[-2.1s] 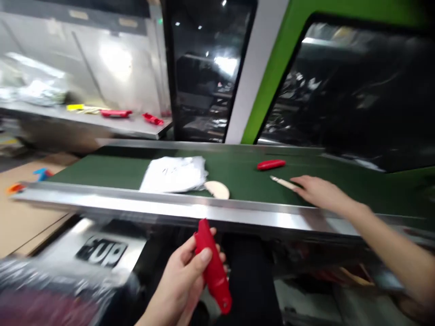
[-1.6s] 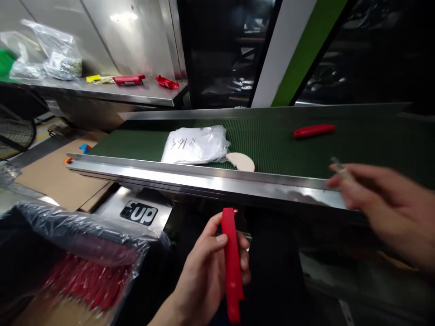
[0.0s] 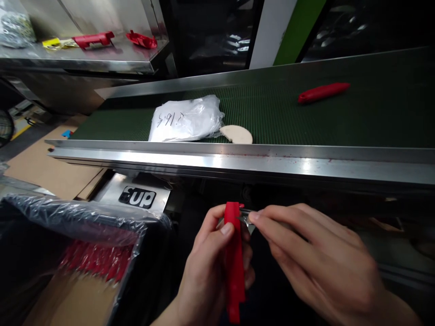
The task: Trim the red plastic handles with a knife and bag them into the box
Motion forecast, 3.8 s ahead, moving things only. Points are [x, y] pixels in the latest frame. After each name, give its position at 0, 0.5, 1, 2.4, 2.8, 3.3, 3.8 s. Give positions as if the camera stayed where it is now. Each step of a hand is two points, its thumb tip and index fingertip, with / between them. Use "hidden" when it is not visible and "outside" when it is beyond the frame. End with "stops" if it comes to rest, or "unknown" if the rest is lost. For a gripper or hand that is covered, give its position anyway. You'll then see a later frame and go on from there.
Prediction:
red plastic handle: [234, 261] [230, 251] [227, 238] [232, 266] [229, 268] [229, 275] [232, 277]
cream-handled trimming knife: [275, 218] [274, 249] [272, 275] [292, 224] [295, 225] [297, 229] [294, 228]
left hand: [230, 222]/[236, 214] [224, 215]/[233, 211] [223, 205]/[228, 202] [255, 242]/[243, 230] [250, 244]/[248, 234] [245, 258]/[255, 245] [238, 243]/[257, 245]
right hand: [275, 235]/[253, 220] [278, 260]/[248, 246] [274, 285]/[247, 274] [285, 234]/[263, 218] [290, 239]/[268, 224] [285, 238]/[266, 221] [286, 244]/[266, 230]

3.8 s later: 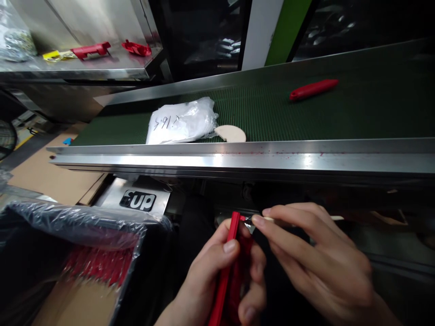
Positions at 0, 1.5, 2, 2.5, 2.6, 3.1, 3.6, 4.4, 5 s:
red plastic handle: [228, 272] [276, 88] [279, 118] stops
red plastic handle: [313, 90] [313, 90] [321, 77] [270, 158] [256, 201] [236, 257] [234, 260] [225, 234] [236, 260]
cream-handled trimming knife: [284, 220] [284, 212] [298, 209] [318, 203] [323, 202] [270, 213] [270, 226] [265, 265] [286, 230]
left hand: [231, 236]/[249, 237] [297, 94]/[298, 71] [325, 81]/[322, 66] [313, 134]/[295, 121] [277, 180]/[275, 185] [229, 220]/[243, 224] [227, 220]/[238, 223] [219, 201]/[229, 201] [256, 231]/[244, 230]
right hand: [278, 236]/[257, 223] [280, 215]/[265, 205] unknown

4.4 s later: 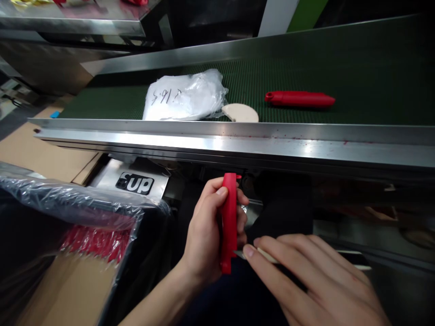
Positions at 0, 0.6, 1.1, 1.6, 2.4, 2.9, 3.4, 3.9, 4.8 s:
red plastic handle: [229, 223] [244, 251] [251, 257] [255, 261] [263, 276] [270, 296] [253, 302] [241, 301] [230, 234]
cream-handled trimming knife: [275, 259] [303, 224] [300, 212] [301, 219] [302, 230] [324, 221] [312, 222] [333, 220] [274, 277]
left hand: [226, 187]/[236, 187] [267, 223]/[252, 220] [273, 232]/[260, 231] [278, 236]/[259, 226] [271, 249]/[279, 246] [262, 255]/[293, 265] [256, 239]/[308, 289] [246, 236]/[299, 282] [215, 180]/[240, 182]
right hand: [279, 274]/[248, 258] [277, 227]/[273, 200] [297, 219]/[286, 193] [299, 235]/[279, 214] [307, 247]/[282, 227] [323, 236]/[305, 215] [317, 252]/[281, 237] [322, 233]/[306, 216] [273, 291]/[244, 284]

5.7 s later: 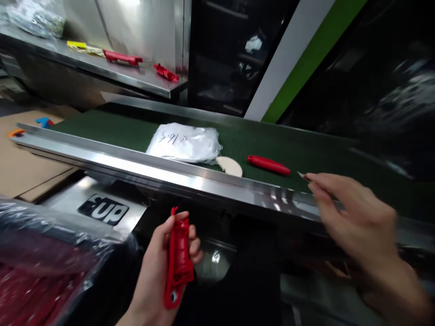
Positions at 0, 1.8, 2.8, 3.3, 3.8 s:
red plastic handle: [179, 258] [166, 225] hidden hidden hidden
cream-handled trimming knife: [325, 187] [311, 187] stops
left hand: [180, 219]/[188, 214] [148, 218]/[154, 206] unknown
right hand: [316, 192]/[307, 180] [198, 253]/[187, 232] [197, 152]/[198, 154] [188, 145]/[197, 146] [203, 154]/[208, 156]

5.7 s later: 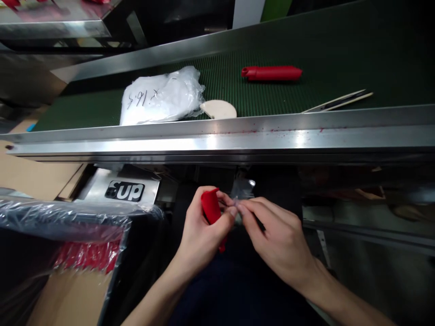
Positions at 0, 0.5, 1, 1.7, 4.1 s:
red plastic handle: [213, 213] [222, 208] [258, 209] [239, 220] [138, 277]
small clear plastic bag: [241, 191] [242, 202] [240, 198] [237, 203] [139, 275]
left hand: [237, 208]/[224, 200] [229, 213]/[223, 195] [221, 203]/[217, 202] [222, 208]/[227, 207] [128, 282]/[133, 283]
right hand: [245, 211]/[237, 210] [247, 213]/[244, 188] [302, 236]/[293, 226] [282, 254]/[255, 245] unknown

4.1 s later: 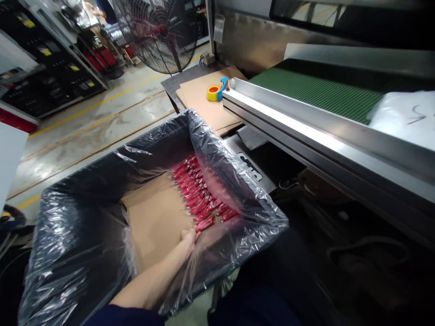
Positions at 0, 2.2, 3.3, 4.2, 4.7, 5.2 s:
red plastic handle: hidden hidden outside [433, 306] hidden hidden

